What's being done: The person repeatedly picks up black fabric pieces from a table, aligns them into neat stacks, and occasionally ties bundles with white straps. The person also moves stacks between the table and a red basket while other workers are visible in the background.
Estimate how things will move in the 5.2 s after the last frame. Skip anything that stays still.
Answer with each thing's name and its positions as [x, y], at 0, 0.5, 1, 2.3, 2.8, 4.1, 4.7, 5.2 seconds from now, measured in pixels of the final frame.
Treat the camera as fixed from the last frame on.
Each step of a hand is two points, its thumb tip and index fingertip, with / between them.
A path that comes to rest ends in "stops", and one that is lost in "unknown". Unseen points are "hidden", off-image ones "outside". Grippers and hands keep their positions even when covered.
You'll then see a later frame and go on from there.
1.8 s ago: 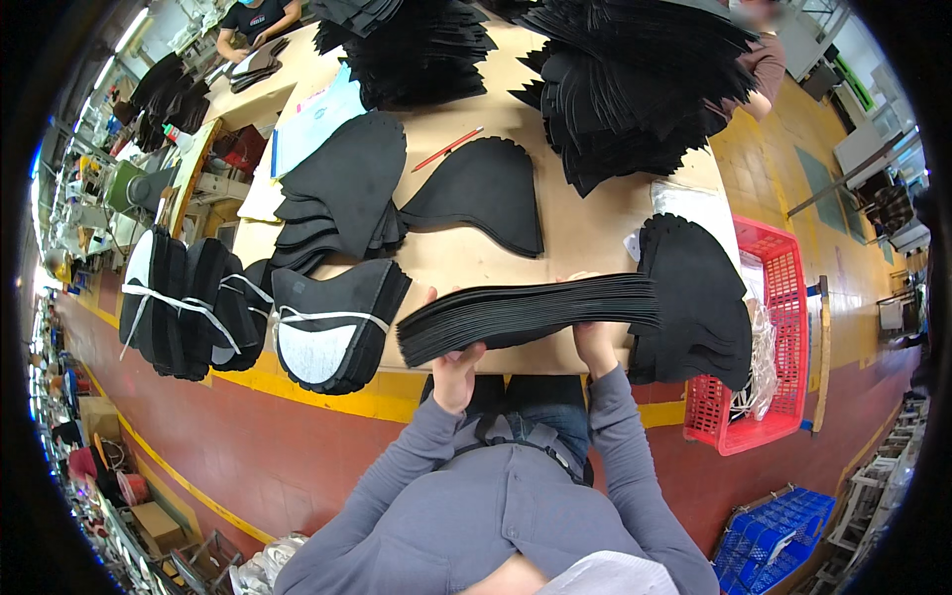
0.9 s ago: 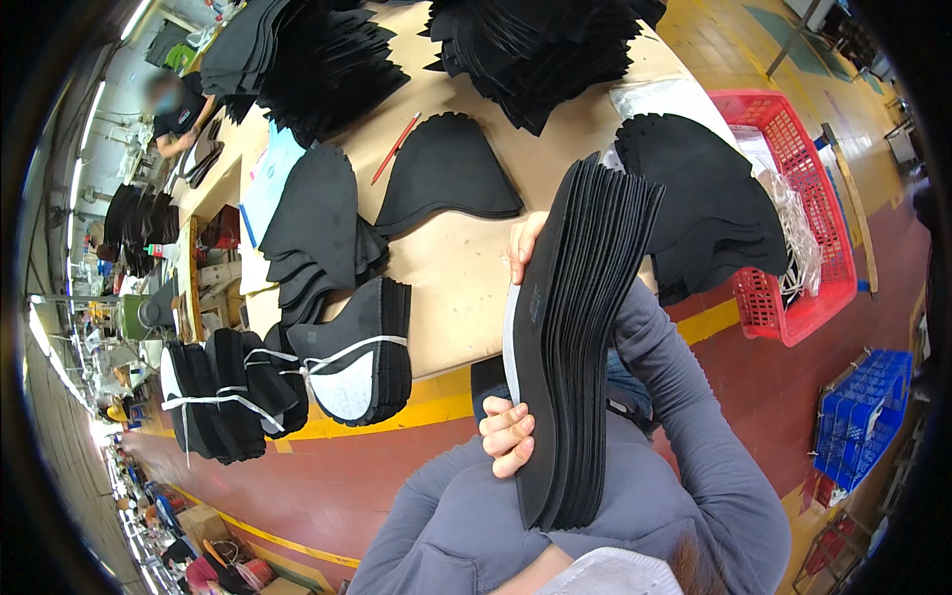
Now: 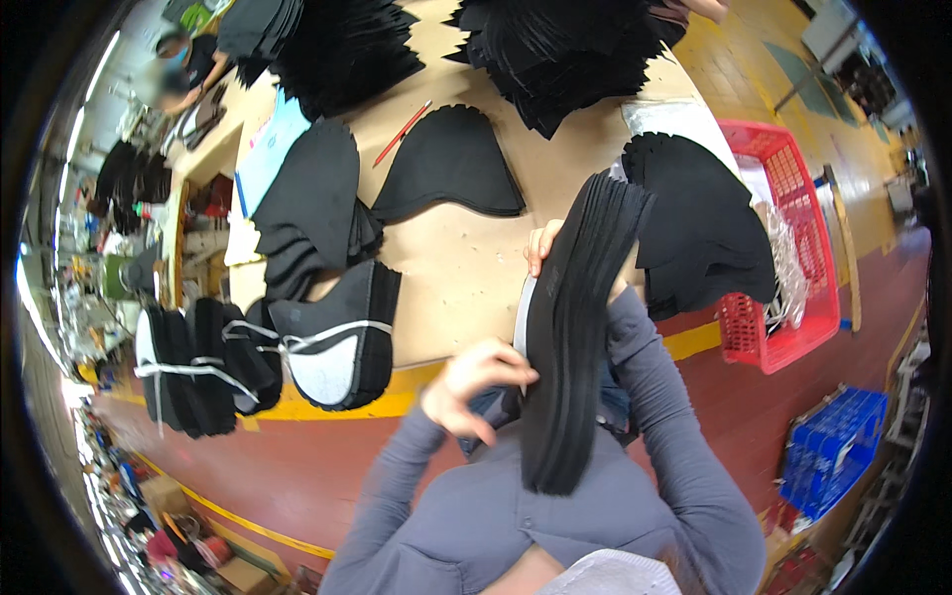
thick stack of black fabric pieces: [574, 330] [579, 321] [572, 324] [529, 329] [530, 331] [571, 332] [578, 334] [569, 316]
left hand: [507, 439]/[535, 374] [585, 290]/[547, 245] [562, 278]/[546, 257] [524, 235]/[528, 231] [528, 235]/[529, 231] [570, 298]/[544, 263] [579, 310]/[547, 274] [553, 354]/[529, 293]
right hand: [557, 261]/[545, 260] [555, 244]/[540, 254] [545, 251]/[523, 249] [566, 242]/[526, 236] [563, 240]/[527, 232] [544, 258]/[534, 271] [541, 260]/[537, 275] [536, 257]/[525, 262]

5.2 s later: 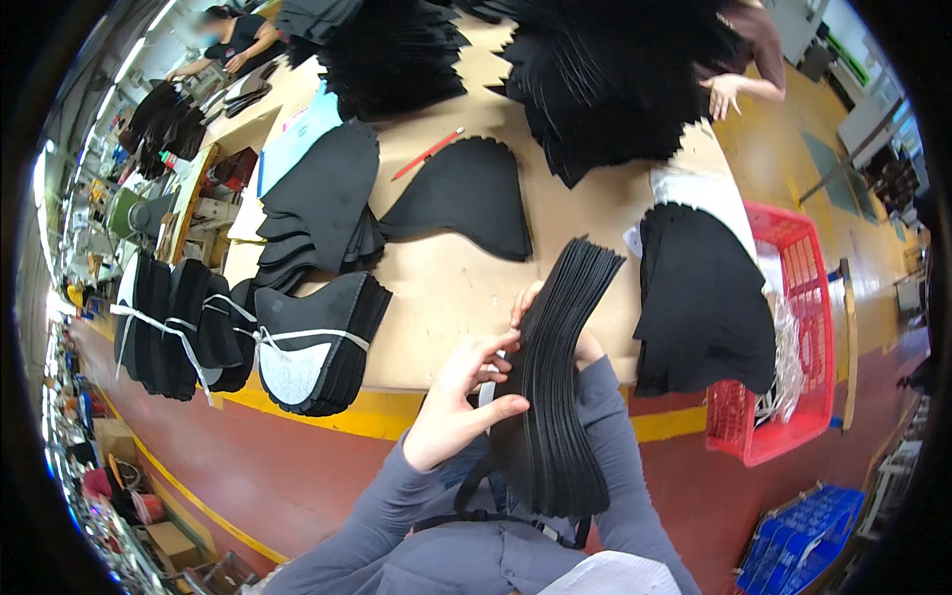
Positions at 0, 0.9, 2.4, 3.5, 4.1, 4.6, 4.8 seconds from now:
thick stack of black fabric pieces: [553, 375] [430, 363] [547, 355] [469, 303] [475, 303] stops
left hand: [528, 410]/[517, 342] [424, 390]/[390, 354] [439, 441]/[511, 402] [496, 387]/[475, 333] [497, 383]/[473, 333] stops
right hand: [533, 308]/[521, 311] [495, 358]/[526, 285] [596, 341]/[597, 268] [509, 318]/[524, 272] [515, 306]/[514, 298] [504, 309]/[522, 274] [503, 304]/[515, 274]

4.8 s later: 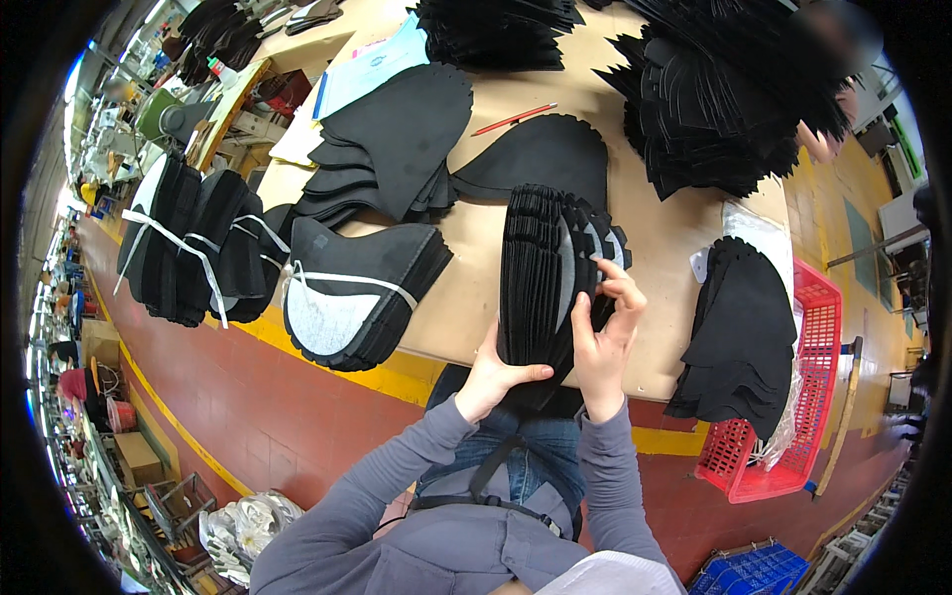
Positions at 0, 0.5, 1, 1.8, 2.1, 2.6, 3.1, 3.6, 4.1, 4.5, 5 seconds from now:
left hand: [552, 374]/[526, 310] [540, 371]/[528, 318] [542, 370]/[527, 318] [534, 377]/[516, 313] [526, 366]/[511, 310] [540, 359]/[518, 309] [547, 364]/[519, 307] [543, 371]/[511, 306] [519, 357]/[511, 309] [517, 349]/[517, 316] [515, 346]/[520, 321]
right hand: [581, 298]/[604, 271] [595, 312]/[632, 285] [583, 308]/[589, 290] [570, 311]/[576, 293] [554, 313]/[569, 288] [560, 308]/[565, 284] [560, 306]/[557, 290] [554, 303]/[564, 282] [550, 310]/[558, 300] stops

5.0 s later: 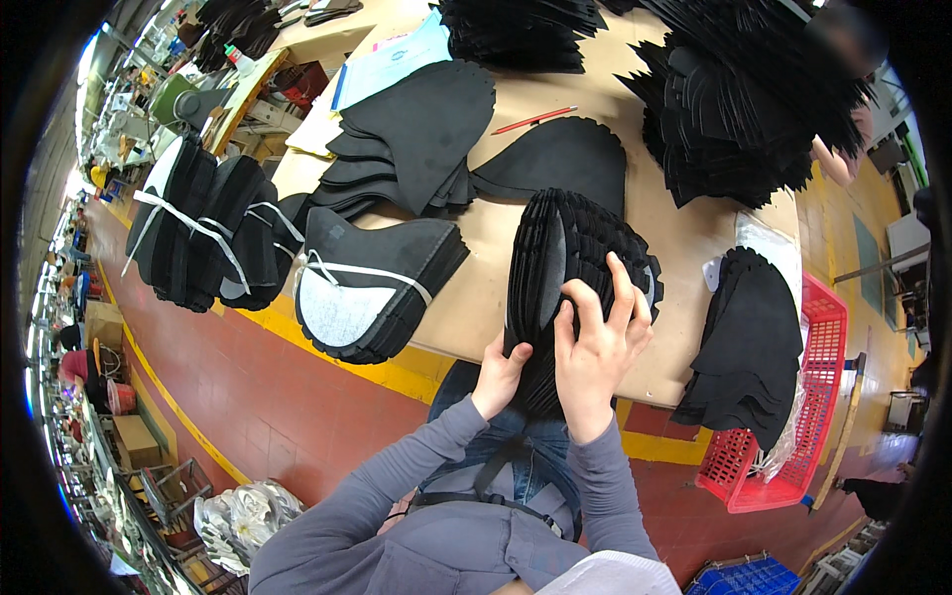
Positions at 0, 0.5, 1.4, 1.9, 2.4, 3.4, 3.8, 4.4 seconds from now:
thick stack of black fabric pieces: [574, 286] [576, 287] [578, 287] [625, 327] [640, 340] [612, 316] [584, 298] [597, 332]
thin batch of black fabric pieces: hidden hidden [527, 281] [560, 282] [573, 175] stops
left hand: [528, 346]/[532, 321] [518, 353]/[531, 318] [519, 348]/[525, 313] [542, 355]/[527, 303] [500, 171]/[538, 200] [538, 349]/[546, 275] [531, 340]/[526, 286] [550, 365]/[556, 316]
right hand: [565, 310]/[568, 298] [543, 312]/[563, 307] [541, 319]/[564, 291] [589, 374]/[665, 364] [624, 393]/[681, 385] [626, 398]/[719, 328] [594, 371]/[648, 332] [615, 384]/[650, 363]

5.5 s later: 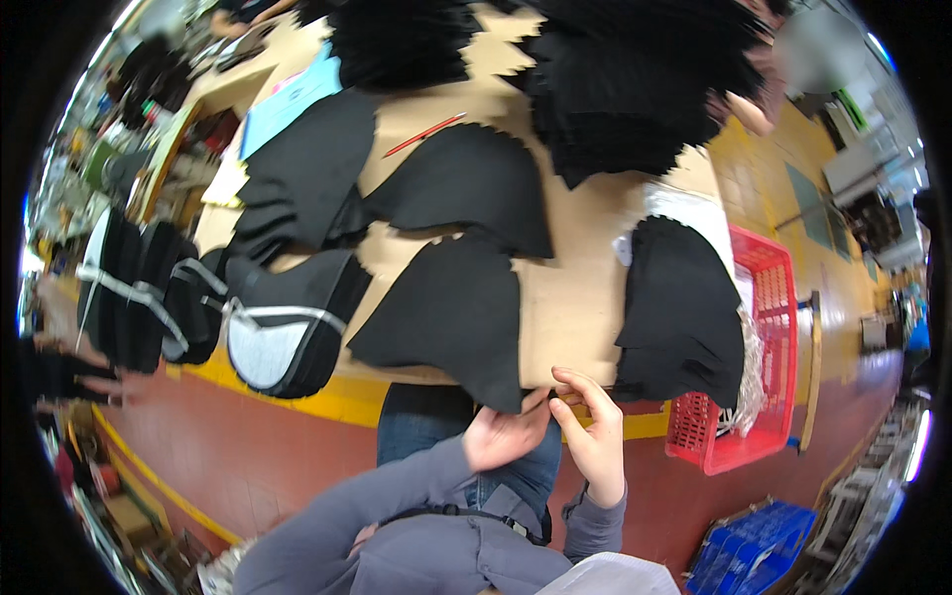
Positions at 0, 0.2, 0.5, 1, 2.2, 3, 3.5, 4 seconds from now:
black scalloped fabric piece: hidden hidden hidden hidden [455, 309] [656, 311] [664, 312] [664, 312]
left hand: [516, 391]/[548, 388] [495, 418]/[526, 417] [497, 416]/[514, 407] [403, 323]/[395, 291] [394, 311]/[386, 289] [390, 316]/[380, 287] [398, 307]/[376, 280] [415, 332]/[401, 292]
right hand: [557, 402]/[561, 375] [617, 383]/[626, 360] [615, 392]/[618, 370] [504, 381]/[526, 338] [508, 346]/[523, 321] [686, 359]/[699, 340] [554, 374]/[569, 337] [513, 380]/[525, 335]

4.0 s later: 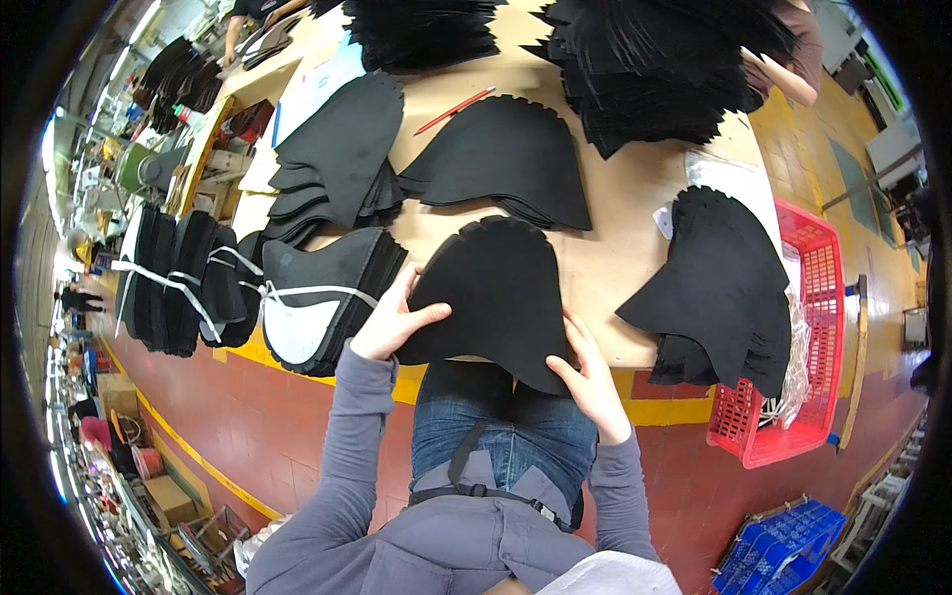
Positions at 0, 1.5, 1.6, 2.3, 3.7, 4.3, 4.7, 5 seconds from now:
thick stack of black fabric pieces: [491, 300] [513, 305] [513, 305] [526, 313] [548, 304] [556, 303] [553, 307] [556, 312]
black scalloped fabric piece: [503, 152] [490, 141] [490, 140] [526, 298] hidden hidden hidden hidden
left hand: [449, 308]/[435, 268] [501, 184]/[502, 167] [497, 183]/[497, 166] [493, 303]/[463, 250] [476, 389]/[483, 306] [543, 414]/[541, 361] [550, 406]/[533, 332] [548, 406]/[530, 337]
right hand: [549, 359]/[563, 311] [568, 323]/[577, 297] [570, 321]/[574, 300] [547, 313]/[569, 282] [582, 310]/[598, 279] [599, 270]/[631, 240] [572, 344]/[612, 287] [604, 334]/[628, 323]

